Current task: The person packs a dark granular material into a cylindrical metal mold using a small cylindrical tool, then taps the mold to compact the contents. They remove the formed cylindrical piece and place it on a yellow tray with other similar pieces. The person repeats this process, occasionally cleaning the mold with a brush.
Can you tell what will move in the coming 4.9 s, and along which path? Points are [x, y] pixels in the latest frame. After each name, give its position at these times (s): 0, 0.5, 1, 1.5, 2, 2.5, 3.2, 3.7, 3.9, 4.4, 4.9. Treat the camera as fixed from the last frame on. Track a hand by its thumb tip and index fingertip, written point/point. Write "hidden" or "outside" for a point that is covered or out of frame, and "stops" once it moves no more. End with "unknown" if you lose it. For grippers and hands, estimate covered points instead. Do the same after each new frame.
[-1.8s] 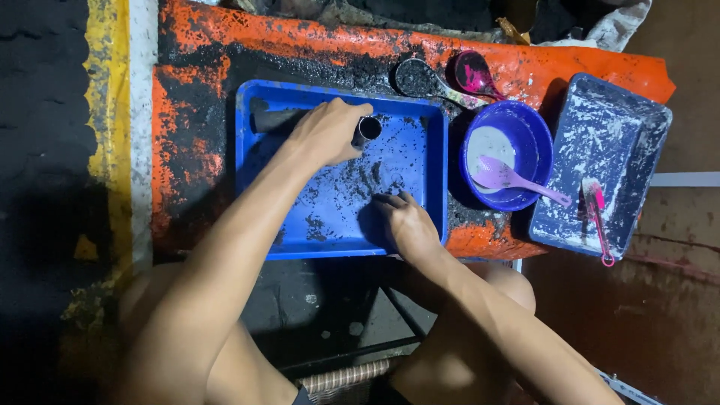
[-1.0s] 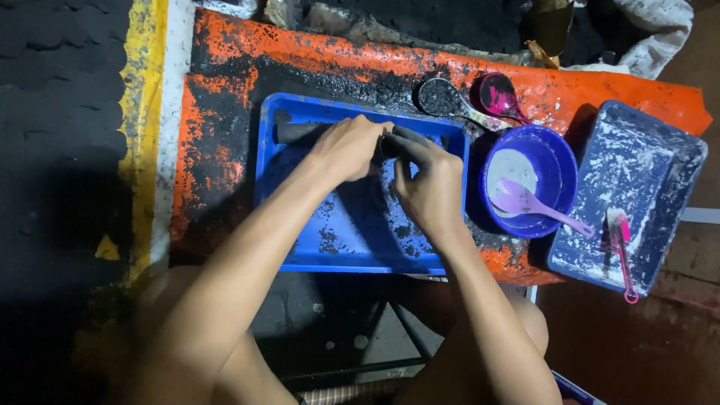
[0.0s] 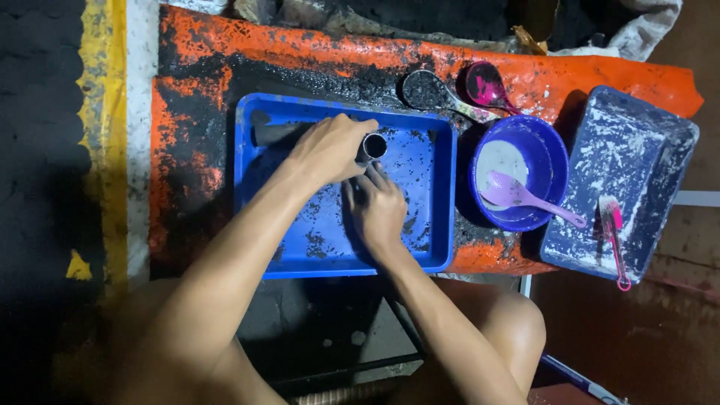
dark cylindrical plunger tool: [277, 134] [277, 134] [277, 134] [277, 134] [277, 134] [341, 131] [305, 79] [423, 129] [425, 137] [451, 143] [435, 132]
left hand: [356, 164]/[371, 135] [356, 163]/[370, 145] [355, 162]/[373, 142] [354, 165]/[372, 136] [341, 161]/[371, 137] [325, 164]/[338, 118] [297, 109]/[285, 92] [407, 175]/[405, 148] [425, 164]/[417, 169] [421, 195]/[402, 195] [432, 162]/[416, 154]
right hand: [345, 183]/[350, 176] [355, 226]/[377, 178] [381, 229]/[367, 223] [393, 176]/[388, 167] [381, 142]/[378, 127] [362, 170]/[390, 117] [418, 125]/[420, 103] [438, 123]/[446, 90] [439, 126]/[440, 118] [496, 108]/[492, 96] [464, 115]/[461, 88]

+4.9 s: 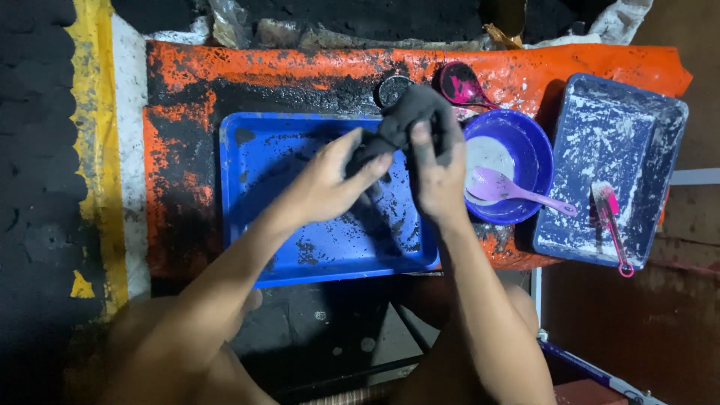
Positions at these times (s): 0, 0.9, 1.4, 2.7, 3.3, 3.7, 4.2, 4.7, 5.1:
dark cylindrical plunger tool: [391, 135] [410, 158] [418, 137] [359, 139] [363, 140] [356, 137] [351, 143] [360, 144] [345, 129]
left hand: [392, 163]/[385, 157] [394, 197]/[381, 191] [341, 184]/[318, 145] [346, 181]/[350, 154] [355, 172]/[351, 159] [355, 181]/[354, 152] [354, 166]/[352, 165] [354, 156]/[351, 158] [349, 156]/[346, 164]
right hand: [421, 117]/[418, 92] [441, 112]/[439, 104] [476, 104]/[486, 93] [382, 123]/[391, 101] [358, 138]/[367, 112] [339, 151]/[349, 123] [334, 149]/[340, 123] [351, 128]/[340, 109] [343, 89]/[338, 135]

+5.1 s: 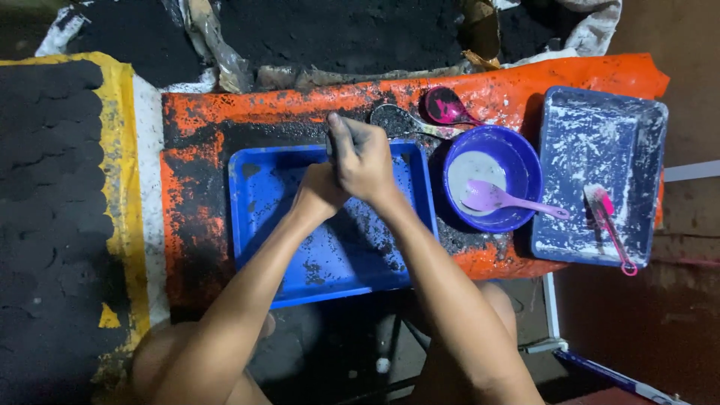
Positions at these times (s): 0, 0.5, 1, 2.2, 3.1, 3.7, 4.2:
dark cylindrical plunger tool: [335, 152] [344, 180] hidden [361, 282] [349, 264] [348, 274] [363, 284]
left hand: [346, 176]/[343, 183] [345, 178]/[342, 185] [345, 182]/[341, 187] [367, 260]/[347, 249] [354, 252]/[342, 245] [349, 244]/[340, 240] [354, 251]/[343, 249]
right hand: [331, 118]/[330, 158] [315, 146]/[325, 178] [353, 131]/[342, 171] [331, 250]/[336, 279] [342, 231]/[336, 257] [323, 233]/[333, 274] [332, 235]/[339, 278]

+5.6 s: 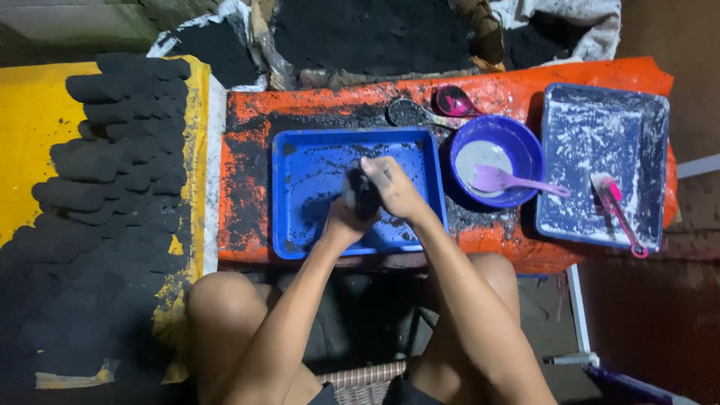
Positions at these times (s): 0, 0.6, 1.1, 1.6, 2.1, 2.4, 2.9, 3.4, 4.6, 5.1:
right hand: [357, 161]/[360, 183] [368, 155]/[351, 186] [381, 164]/[356, 189] [354, 161]/[352, 197] [340, 172]/[331, 171] [372, 166]/[358, 178] [342, 173]/[344, 189] [343, 175]/[352, 201] [349, 169]/[342, 176] [365, 156]/[352, 180]

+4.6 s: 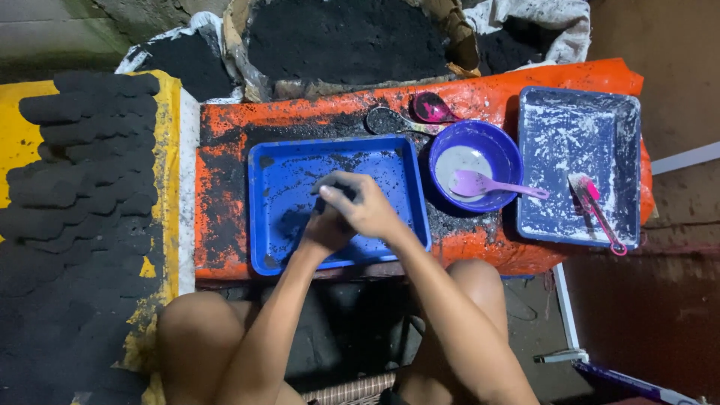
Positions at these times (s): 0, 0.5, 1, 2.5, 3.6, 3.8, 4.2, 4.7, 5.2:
cylindrical metal tube mold: hidden hidden hidden hidden hidden hidden [337, 211] [311, 207] [331, 203]
dark cylindrical plunger tool: [341, 197] [337, 201] [333, 204] hidden hidden hidden [364, 215] [359, 219] [370, 217]
left hand: [354, 224]/[348, 223] [352, 225]/[347, 225] [349, 225]/[345, 226] [353, 228]/[346, 228] [342, 232]/[339, 232] [349, 224]/[344, 228] [325, 218]/[330, 197] [322, 198]/[328, 201] [345, 198]/[349, 204]
right hand: [318, 186]/[313, 192] [335, 171]/[324, 195] [342, 180]/[324, 213] [337, 171]/[325, 201] [332, 176]/[323, 212] [346, 165]/[337, 202] [362, 229]/[363, 206] [364, 234]/[361, 212] [357, 229]/[360, 212]

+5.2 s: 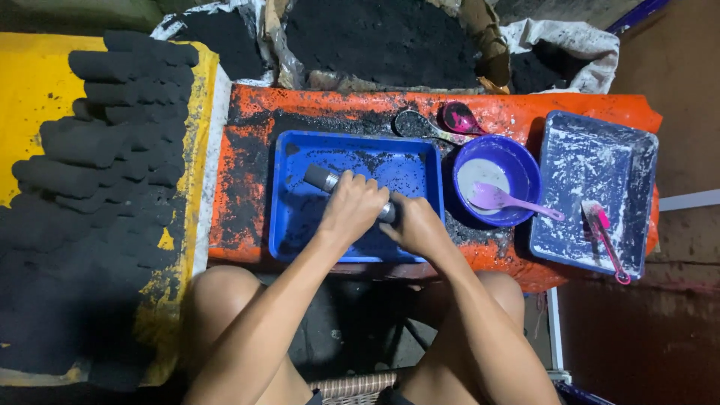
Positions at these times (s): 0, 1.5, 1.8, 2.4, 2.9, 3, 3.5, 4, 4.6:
cylindrical metal tube mold: [360, 196] [372, 182] [390, 156] [419, 142] [403, 149] [394, 155] [385, 159] [384, 161] [373, 179]
dark cylindrical plunger tool: [397, 214] [384, 212] [408, 190] [432, 181] [426, 181] [421, 183] [414, 184] [413, 185] [406, 195]
short black cylindrical briquette: [316, 175] [354, 132] [371, 115] [405, 98] [375, 115] [364, 122] [349, 131] [350, 132] [336, 127]
left hand: [375, 192]/[378, 199] [390, 161]/[386, 142] [320, 116]/[337, 123] [377, 174]/[370, 176] [372, 147]/[347, 131] [360, 142]/[354, 129] [365, 145]/[356, 134] [360, 140]/[352, 135] [348, 131]/[341, 131]
right hand: [383, 224]/[388, 208] [361, 208]/[369, 212] [383, 187]/[396, 188] [410, 169]/[419, 171] [405, 182]/[419, 169] [401, 185]/[414, 169] [396, 187]/[407, 166] [395, 187]/[406, 166] [396, 206]/[400, 188]

